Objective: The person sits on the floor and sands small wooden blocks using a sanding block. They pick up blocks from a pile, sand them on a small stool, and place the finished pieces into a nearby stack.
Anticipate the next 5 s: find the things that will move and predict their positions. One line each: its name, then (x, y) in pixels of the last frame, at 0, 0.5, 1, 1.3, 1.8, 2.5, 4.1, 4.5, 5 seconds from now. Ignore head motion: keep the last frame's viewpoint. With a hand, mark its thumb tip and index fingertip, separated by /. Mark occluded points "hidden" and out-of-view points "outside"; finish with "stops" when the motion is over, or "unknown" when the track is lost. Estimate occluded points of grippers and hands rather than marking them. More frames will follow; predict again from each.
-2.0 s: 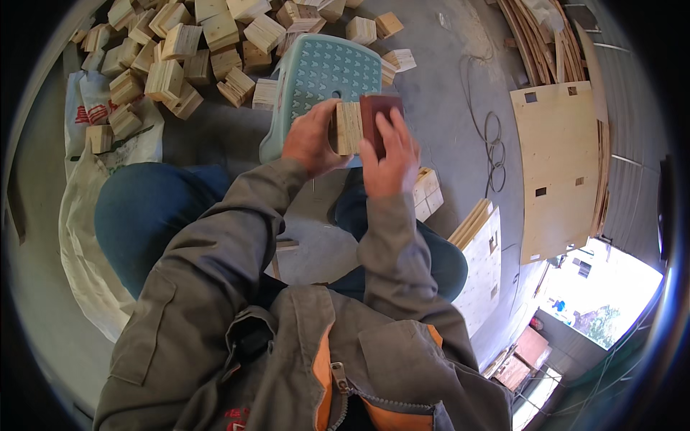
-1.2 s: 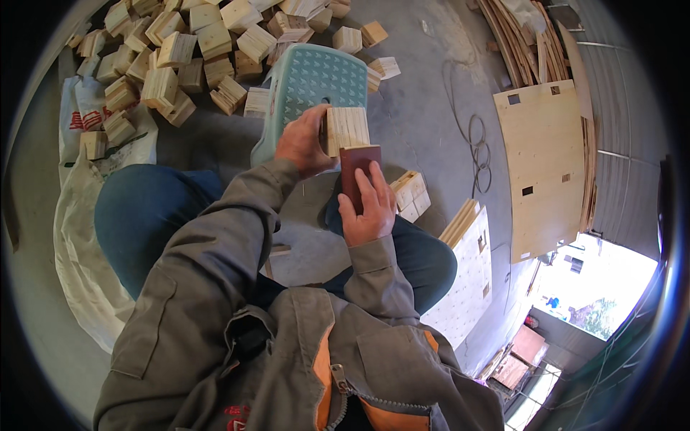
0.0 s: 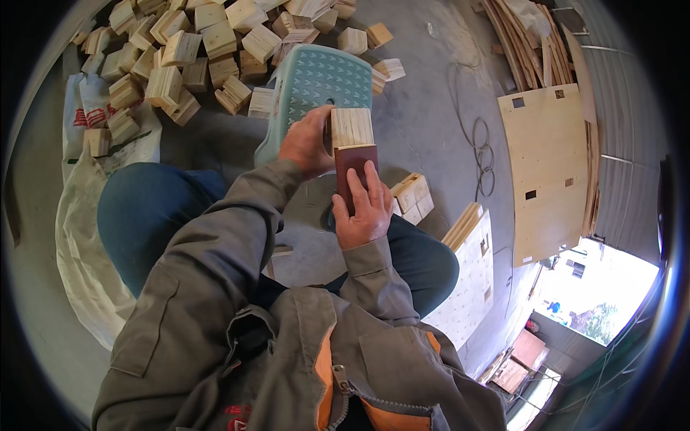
layered wooden block: (350, 130) (330, 136) (350, 125) (350, 128) (340, 134) (352, 129) (339, 129) (346, 129) (341, 125)
reddish-brown sanding block: (357, 178) (353, 99) (355, 162) (355, 169) (355, 90) (361, 169) (442, 147) (438, 147) (438, 151)
left hand: (349, 157)/(333, 108) (342, 157)/(332, 108) (346, 153)/(331, 108) (347, 155)/(331, 108) (342, 156)/(331, 107) (347, 157)/(332, 107) (335, 161)/(324, 104) (329, 149)/(341, 101) (321, 158)/(336, 112)
right hand: (336, 199)/(347, 171) (334, 118)/(344, 91) (335, 184)/(346, 154) (337, 191)/(347, 163) (341, 108)/(350, 81) (344, 193)/(355, 163) (431, 159)/(448, 141) (429, 163)/(446, 143) (428, 166)/(445, 146)

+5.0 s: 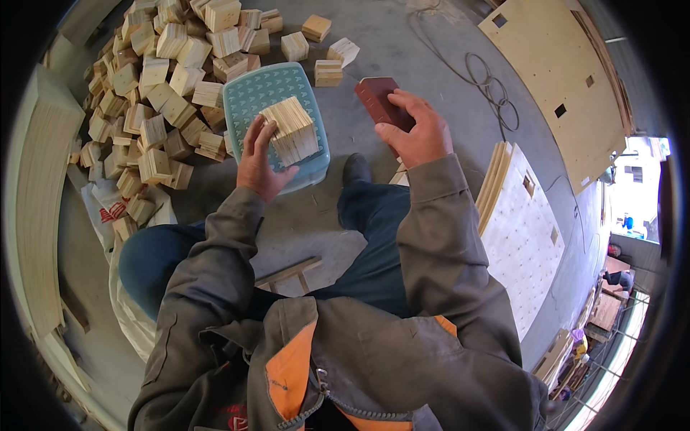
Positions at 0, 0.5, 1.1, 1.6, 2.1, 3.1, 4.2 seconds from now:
reddish-brown sanding block: (385, 107) (384, 114) (368, 112) (316, 141) (298, 136) (295, 151) (295, 146)
left hand: (290, 167)/(273, 123) (296, 172)/(269, 125) (298, 160)/(267, 120) (305, 157)/(267, 120) (302, 150)/(266, 118) stops
right hand: (381, 128)/(392, 97) (379, 132)/(390, 101) (365, 135)/(376, 102) (315, 173)/(314, 134) (296, 163)/(287, 132) (294, 179)/(285, 148) (295, 172)/(286, 140)

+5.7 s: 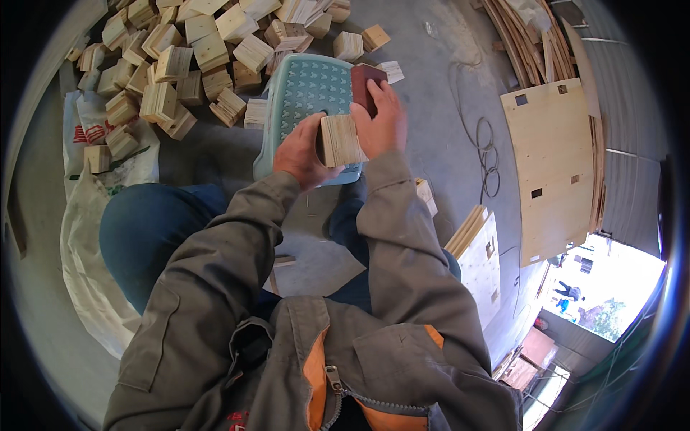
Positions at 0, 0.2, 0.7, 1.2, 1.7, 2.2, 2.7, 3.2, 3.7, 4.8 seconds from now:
reddish-brown sanding block: (370, 93) (368, 131) (370, 138) (371, 133) (375, 152) (371, 118) (378, 175) (369, 98) (376, 177) (365, 177)
right hand: (355, 107)/(370, 83) (358, 150)/(375, 122) (367, 145)/(377, 122) (374, 136)/(376, 116) (377, 157)/(379, 135) (377, 119)/(377, 102) (374, 185)/(386, 161) (360, 109)/(372, 85) (358, 197)/(373, 168) (347, 202)/(359, 172)

